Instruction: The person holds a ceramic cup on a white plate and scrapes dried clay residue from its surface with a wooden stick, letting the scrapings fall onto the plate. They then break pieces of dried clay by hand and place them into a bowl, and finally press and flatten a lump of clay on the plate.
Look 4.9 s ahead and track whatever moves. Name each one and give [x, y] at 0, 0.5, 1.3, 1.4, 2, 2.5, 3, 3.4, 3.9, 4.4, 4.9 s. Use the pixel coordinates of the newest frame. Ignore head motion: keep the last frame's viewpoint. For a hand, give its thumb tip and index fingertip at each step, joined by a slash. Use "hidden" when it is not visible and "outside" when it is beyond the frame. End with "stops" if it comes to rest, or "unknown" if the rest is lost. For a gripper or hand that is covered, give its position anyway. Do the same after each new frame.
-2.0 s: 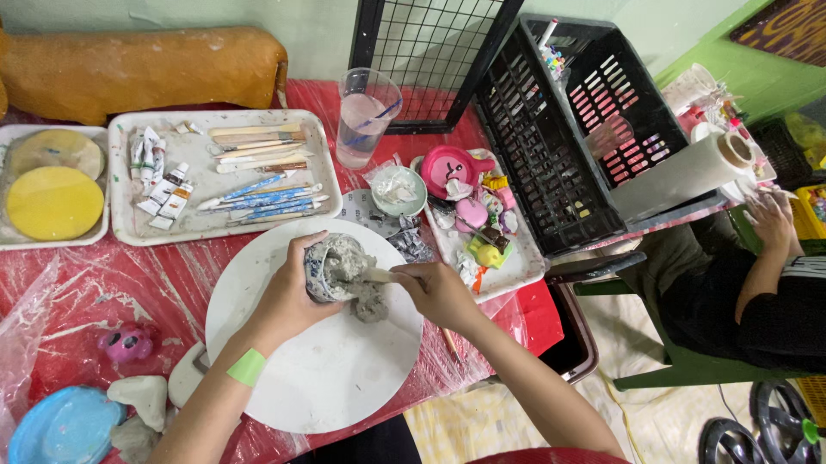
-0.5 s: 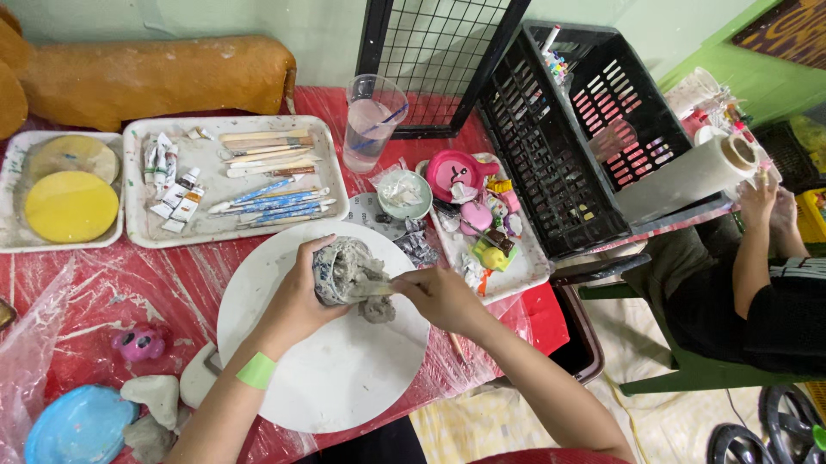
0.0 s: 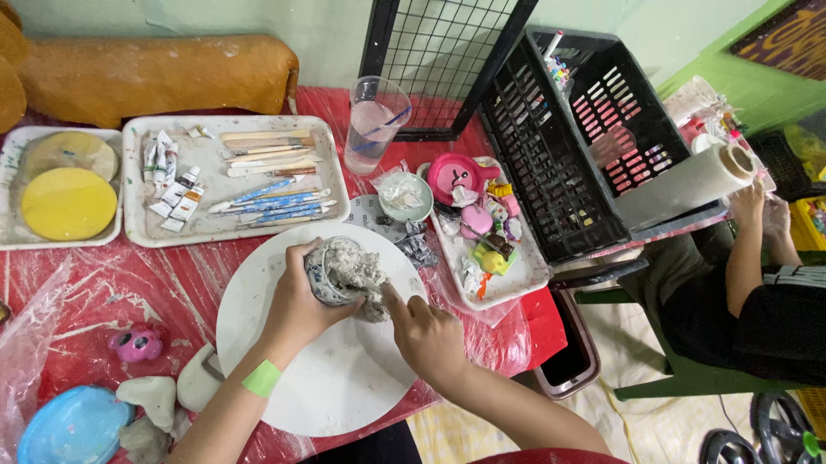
blue-and-white ceramic cup: [336, 271] [342, 273] [344, 275] [345, 274] [342, 270] [335, 269] [334, 273] [337, 277] [344, 259] [364, 264] [381, 272]
flat wooden scraping stick: [377, 291] [371, 275] [380, 278] [378, 275] [374, 279] [378, 275] [373, 250] [378, 263] [379, 260] [392, 278] [414, 298]
left hand: [362, 299]/[315, 241] [359, 302]/[321, 240] [351, 309]/[328, 243] [352, 309]/[329, 244] [353, 302]/[323, 239] [341, 303]/[334, 234] [334, 309]/[353, 235] [323, 314]/[352, 254] [314, 279]/[362, 248] [336, 279]/[382, 265] [353, 284]/[399, 288]
right hand: [398, 306]/[386, 283] [399, 290]/[385, 273] [397, 283]/[402, 289] [396, 277]/[400, 283] [385, 275]/[381, 273] [407, 288]/[395, 270] [411, 269]/[377, 242] [415, 281]/[385, 257] [397, 271]/[383, 254] [404, 286]/[386, 272] [417, 301]/[405, 287]

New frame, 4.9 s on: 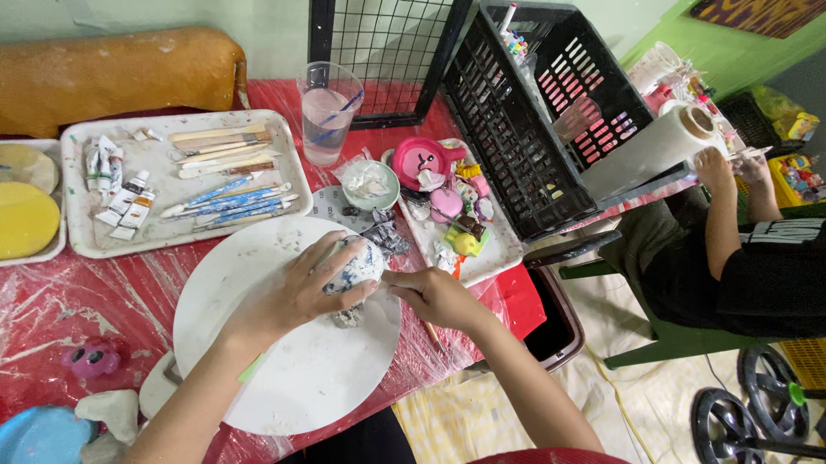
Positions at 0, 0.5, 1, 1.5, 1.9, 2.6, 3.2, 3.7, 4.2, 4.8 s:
blue-and-white ceramic cup: [352, 264] [334, 257] [305, 255] [312, 263] [316, 265] [331, 265] [319, 274] [337, 263] [331, 271] [309, 264]
flat wooden scraping stick: [391, 287] [382, 290] [382, 304] [400, 293] [394, 272] [390, 260] [371, 265] [370, 263] [374, 267] [397, 279]
left hand: [326, 279]/[369, 278] [303, 277]/[356, 252] [303, 279]/[319, 243] [322, 293]/[308, 240] [322, 294]/[319, 238] [301, 294]/[351, 247] [284, 289]/[351, 252] [296, 268]/[360, 247] [303, 284]/[346, 262] [319, 297]/[305, 233]
right hand: [395, 291]/[382, 277] [409, 298]/[386, 280] [398, 320]/[391, 310] [423, 310]/[424, 304] [412, 284]/[403, 268] [405, 263]/[408, 257] [390, 283]/[373, 262] [394, 283]/[388, 273] [387, 271]/[392, 266] [418, 292]/[420, 284]

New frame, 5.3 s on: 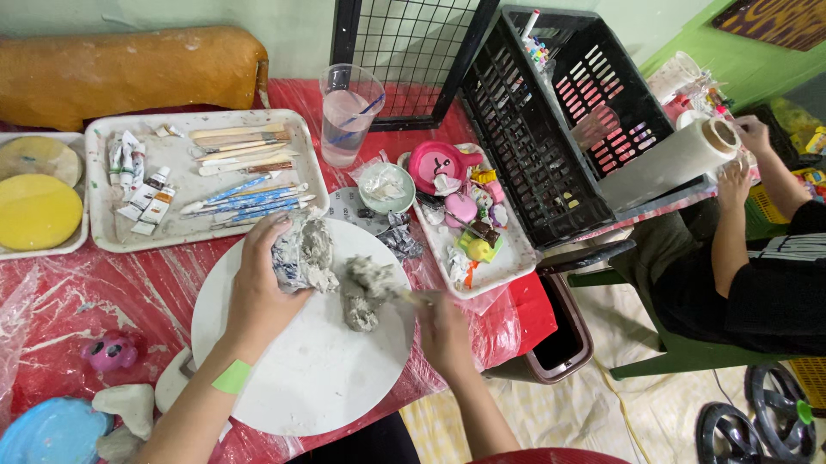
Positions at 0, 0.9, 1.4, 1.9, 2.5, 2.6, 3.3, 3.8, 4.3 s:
blue-and-white ceramic cup: [301, 255] [304, 258] [323, 267] [330, 272] [329, 247] [326, 240] [329, 250] [295, 258] [291, 266]
flat wooden scraping stick: [407, 296] [404, 283] [368, 254] [369, 289] [357, 294] [357, 287] [369, 305] [401, 296] [405, 297]
left hand: [317, 281]/[285, 222] [325, 288]/[285, 225] [319, 297]/[330, 254] [310, 290]/[336, 262] [341, 273]/[321, 224] [336, 264]/[311, 209] [309, 281]/[331, 229] [309, 287]/[280, 219] [308, 298]/[269, 231]
right hand: [422, 308]/[420, 296] [418, 290]/[415, 278] [415, 275]/[375, 249] [390, 298]/[373, 283] [379, 298]/[355, 293] [377, 292]/[354, 293] [382, 307]/[360, 306] [414, 308]/[419, 306] [416, 311]/[426, 308]

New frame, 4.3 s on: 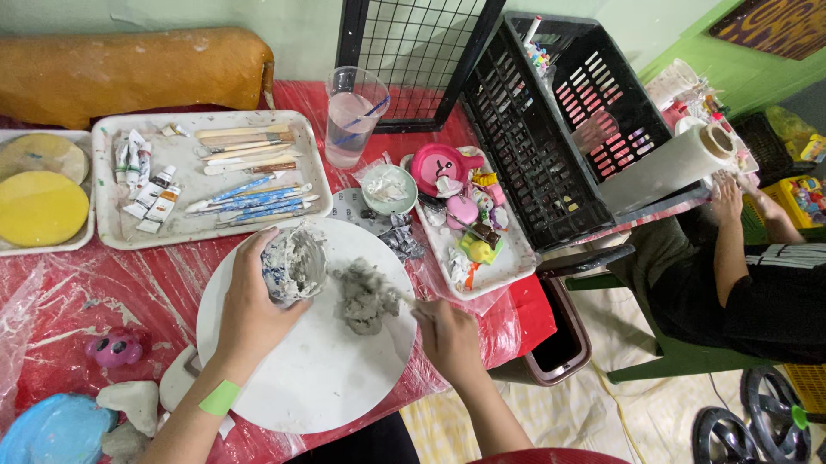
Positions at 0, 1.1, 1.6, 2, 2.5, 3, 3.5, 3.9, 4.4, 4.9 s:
blue-and-white ceramic cup: [293, 266] [304, 287] [305, 290] [307, 297] [302, 294] [306, 278] [296, 270] [342, 275] [310, 265] [274, 279]
flat wooden scraping stick: [405, 298] [367, 297] [362, 275] [365, 277] [352, 309] [350, 315] [383, 316] [408, 299] [392, 306] [420, 285]
left hand: [310, 298]/[272, 230] [281, 250]/[315, 253] [302, 259]/[322, 267] [306, 290]/[322, 264] [293, 300]/[316, 253] [313, 298]/[295, 234] [281, 274]/[292, 229] [352, 307]/[337, 236] [323, 284]/[300, 226] [257, 287]/[252, 251]
right hand: [416, 312]/[427, 309] [404, 294]/[395, 305] [383, 286]/[369, 286] [382, 298]/[374, 287] [368, 311]/[374, 317] [367, 312]/[362, 305] [401, 318]/[398, 316] [423, 317]/[432, 317] [404, 327]/[403, 320] [436, 304]/[438, 303]

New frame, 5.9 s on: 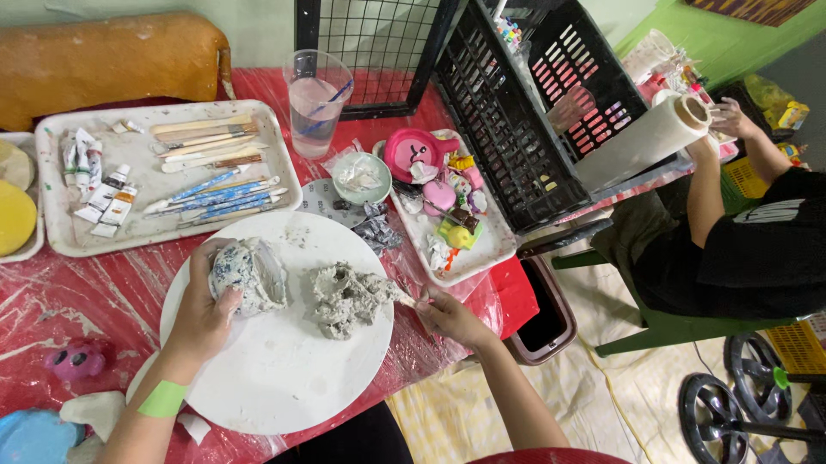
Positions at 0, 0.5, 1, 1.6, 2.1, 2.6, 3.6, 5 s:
blue-and-white ceramic cup: [248, 277] [248, 281] [252, 284] [246, 287] [293, 281] [299, 292] [295, 287] [261, 300]
flat wooden scraping stick: [404, 299] [437, 297] [394, 300] [433, 315] [391, 297] [361, 281] [334, 329] [401, 293]
left hand: [241, 287]/[229, 243] [238, 294]/[225, 251] [248, 297]/[226, 256] [232, 293]/[221, 252] [247, 262]/[297, 240] [288, 304]/[313, 253] [305, 314]/[294, 240] [248, 309]/[247, 265]
right hand: [418, 305]/[423, 312] [455, 313]/[454, 319] [410, 313]/[414, 315] [454, 335]/[456, 328] [404, 304]/[406, 299] [396, 294]/[385, 282] [355, 327]/[350, 329] [415, 316]/[420, 321]

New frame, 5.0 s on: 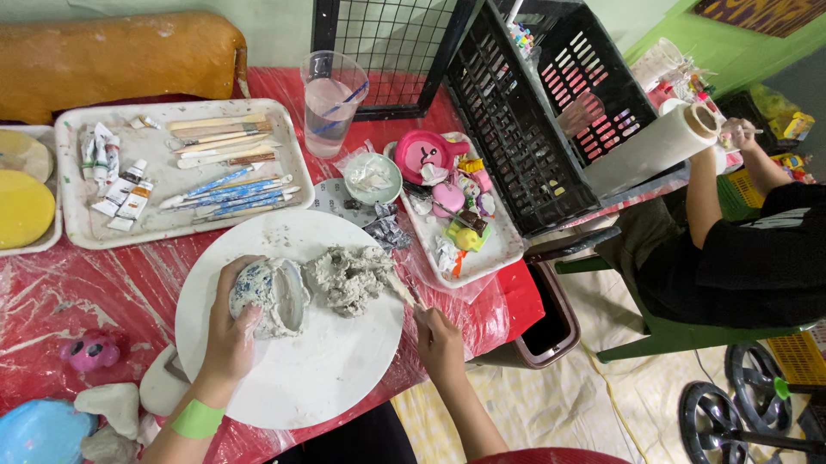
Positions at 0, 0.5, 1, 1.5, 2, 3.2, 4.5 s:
blue-and-white ceramic cup: [268, 296] [263, 288] [264, 286] [294, 307] [289, 316] [264, 294] [258, 291]
flat wooden scraping stick: [405, 294] [415, 312] [426, 301] [339, 290] [333, 305] [421, 284] [420, 297]
left hand: [256, 306]/[256, 261] [249, 294]/[251, 252] [212, 286]/[248, 250] [266, 287]/[306, 266] [270, 315]/[301, 275] [220, 287]/[255, 265] [209, 282]/[252, 259]
right hand: [419, 317]/[424, 321] [431, 338]/[429, 333] [444, 316]/[446, 313] [366, 297]/[362, 304] [358, 314]/[338, 303] [432, 300]/[436, 294] [437, 306]/[438, 319]

